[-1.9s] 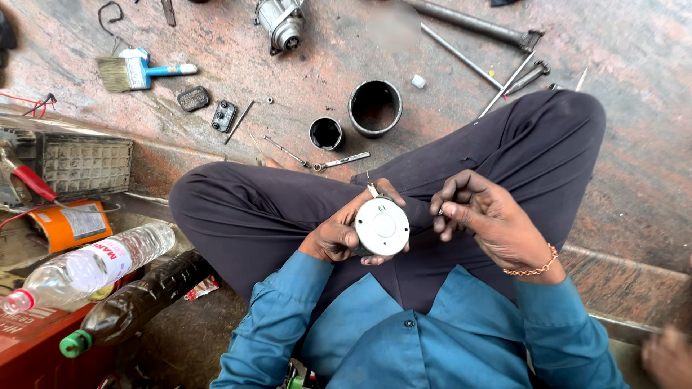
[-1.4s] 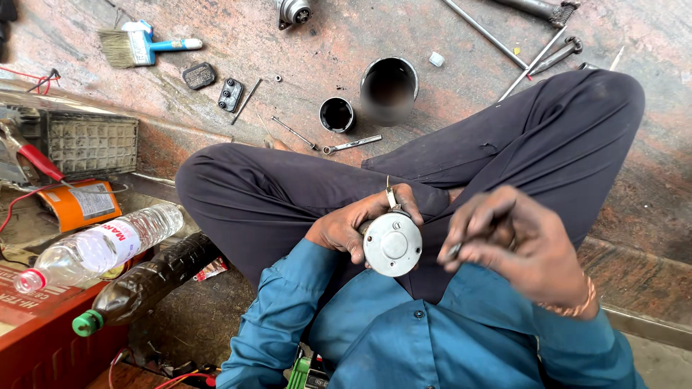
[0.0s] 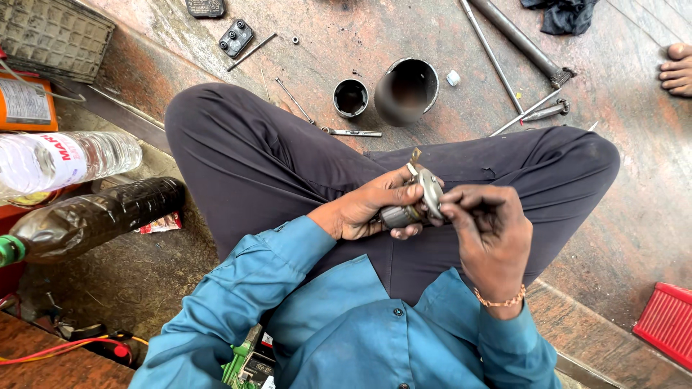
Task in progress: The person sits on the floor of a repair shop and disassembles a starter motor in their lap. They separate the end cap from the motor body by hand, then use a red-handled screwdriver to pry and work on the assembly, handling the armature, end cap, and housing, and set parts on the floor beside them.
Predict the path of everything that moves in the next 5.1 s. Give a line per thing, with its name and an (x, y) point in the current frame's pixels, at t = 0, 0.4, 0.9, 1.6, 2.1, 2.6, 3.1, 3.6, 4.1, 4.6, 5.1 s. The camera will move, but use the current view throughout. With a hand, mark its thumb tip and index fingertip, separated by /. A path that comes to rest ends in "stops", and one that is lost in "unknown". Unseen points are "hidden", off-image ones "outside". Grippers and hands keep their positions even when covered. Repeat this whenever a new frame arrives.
starter motor armature with silver end cap: (414, 204) (413, 193) (418, 193) (420, 192) (414, 195) (386, 199) (381, 187) (395, 201) (439, 195) (467, 184) (480, 175)
long red-handled screwdriver: (592, 126) (592, 126) (592, 126) (592, 126) (592, 126) (592, 126) (592, 126) (592, 126) (576, 128) (657, 216) outside
left hand: (417, 186)/(435, 186) (421, 162)/(429, 185) (427, 163)/(434, 185) (433, 166)/(436, 185) (425, 172)/(428, 185) (395, 174)/(401, 181) (383, 166)/(391, 176) (398, 212)/(398, 179) (446, 212)/(446, 168) (480, 207)/(477, 165) (501, 204)/(489, 151)
right hand: (451, 204)/(470, 199) (450, 186)/(461, 170) (446, 175)/(446, 169) (452, 182)/(447, 180) (439, 180)/(439, 195) (408, 171)/(404, 179) (591, 173)/(587, 174) (514, 176)/(513, 179) (519, 191)/(518, 194) (605, 236)/(601, 236) outside

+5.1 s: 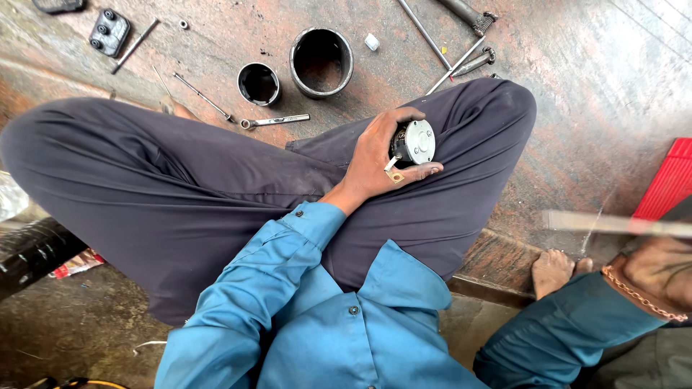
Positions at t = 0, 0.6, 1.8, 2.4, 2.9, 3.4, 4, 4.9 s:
starter motor armature with silver end cap: (414, 144) (422, 152) stops
long red-handled screwdriver: (633, 226) (597, 167) (591, 168) (593, 150) (591, 145) (567, 127) (583, 160) (583, 177)
left hand: (439, 170)/(418, 118) (443, 178)/(438, 127) (441, 181)/(437, 130) stops
right hand: outside (607, 156)/(605, 153) (592, 165)/(601, 157) (569, 144)/(575, 136) (552, 141)/(557, 128) (542, 127)/(536, 132) (560, 158)/(566, 152) (557, 171)/(562, 165)

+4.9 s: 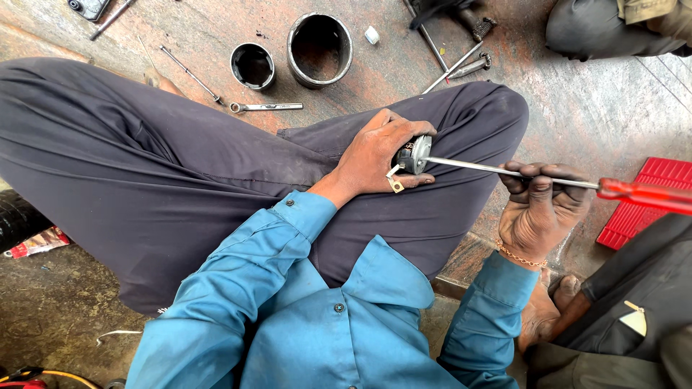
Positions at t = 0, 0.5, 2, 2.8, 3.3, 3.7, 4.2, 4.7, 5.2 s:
starter motor armature with silver end cap: (415, 155) (416, 154) (415, 154) (415, 160) (415, 159) (413, 141) (389, 101) (390, 103) (402, 131)
long red-handled screwdriver: (575, 184) (577, 185) (578, 184) (582, 199) (580, 198) (610, 222) (491, 178) (411, 179) (586, 178)
left hand: (429, 183)/(433, 133) (431, 184)/(433, 133) (430, 182)/(433, 132) (429, 182)/(433, 144) (431, 181)/(435, 143) (427, 168)/(433, 124) (396, 116)/(408, 80) (393, 124)/(405, 92) (407, 164)/(422, 113)
right hand: (543, 179)/(548, 174) (545, 180)/(552, 175) (532, 172)/(542, 169) (551, 215)/(626, 170) (668, 241)/outside outside/(682, 240) (528, 151)/(527, 127) (407, 143)/(414, 112) (672, 203)/outside

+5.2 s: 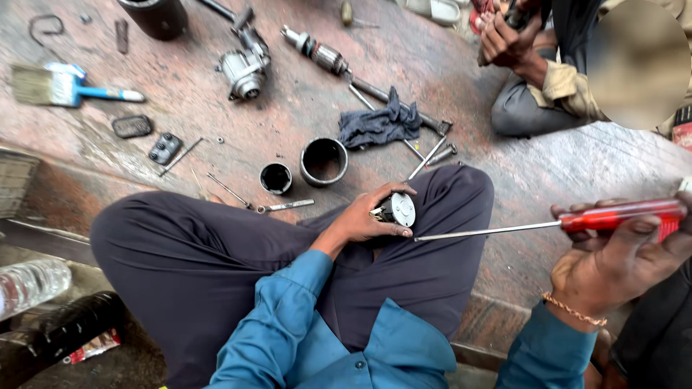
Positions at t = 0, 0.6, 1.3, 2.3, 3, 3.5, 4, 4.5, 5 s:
starter motor armature with silver end cap: (398, 210) (401, 220) (404, 221) (407, 221) (407, 217) (406, 214) (404, 215) stops
long red-handled screwdriver: (557, 225) (544, 210) (550, 213) (553, 208) (551, 202) (549, 194) (550, 203) (546, 205) (544, 207)
left hand: (408, 237)/(411, 194) (412, 249)/(417, 209) (413, 249)/(417, 209) (417, 249)/(421, 208) (418, 245)/(422, 203) (418, 244)/(422, 201) (416, 244)/(420, 201) stops
right hand: (628, 233)/(663, 208) (623, 219)/(661, 201) (635, 229)/(675, 208) (639, 215)/(661, 196) (540, 193)/(577, 179) (536, 205)/(566, 165) (526, 200)/(554, 181) (504, 201)/(519, 183) (489, 214)/(518, 175)

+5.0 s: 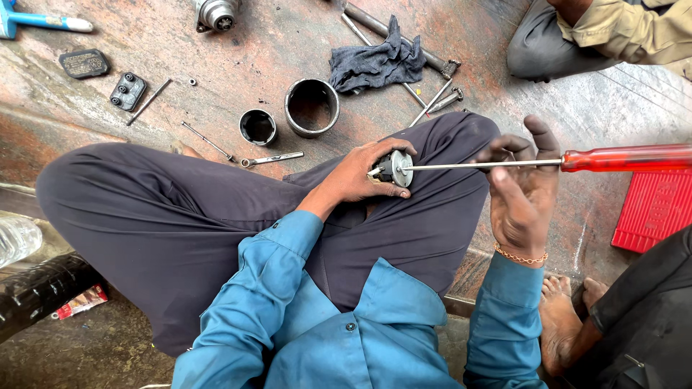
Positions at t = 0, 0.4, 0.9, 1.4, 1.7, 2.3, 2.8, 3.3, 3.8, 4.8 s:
long red-handled screwdriver: (554, 162) (510, 182) (437, 162) (408, 164) (413, 157) (486, 115) (588, 152) (561, 146) (562, 147) (582, 171)
right hand: (493, 169)/(529, 125) (490, 172)/(516, 121) (418, 179)/(423, 172) (415, 180)/(409, 164) (407, 173)/(417, 163) (468, 122)/(471, 104) (599, 150)/(624, 138) (559, 139)/(596, 128) (561, 143)/(597, 130) (669, 162)/(587, 170)

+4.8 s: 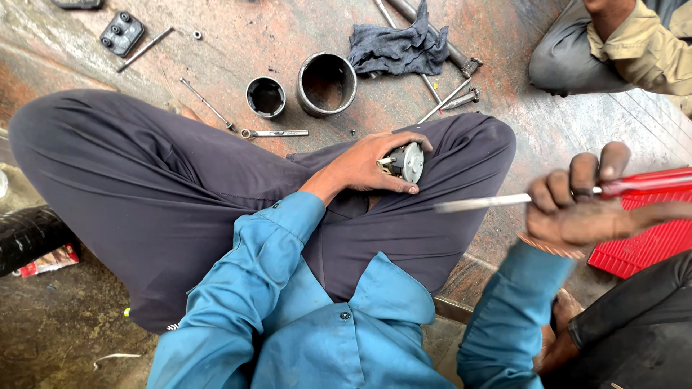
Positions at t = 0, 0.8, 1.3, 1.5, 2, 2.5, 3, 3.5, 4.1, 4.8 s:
starter motor armature with silver end cap: (408, 162) (408, 160) (412, 172) (406, 187) (414, 170) (416, 172) (398, 173) (400, 180) stops
long red-handled screwdriver: (586, 191) (458, 164) (457, 195) (456, 215) (466, 173) (476, 179) (617, 200) stops
left hand: (413, 195)/(428, 149) (418, 190)/(429, 148) (413, 192)/(436, 169) (404, 185)/(424, 188) (414, 207)/(430, 165) (420, 206)/(436, 164) (400, 199)/(425, 168) (396, 219)/(427, 180) (400, 217)/(426, 177) (402, 215)/(427, 174)
right hand: (673, 195)/(592, 191) (430, 168)/(438, 157) (437, 187)/(439, 177) (431, 198)/(433, 185) (433, 178)/(443, 166) (435, 176)/(444, 173) (672, 234)/(666, 188) (676, 229)/outside (658, 217)/outside (649, 202)/outside

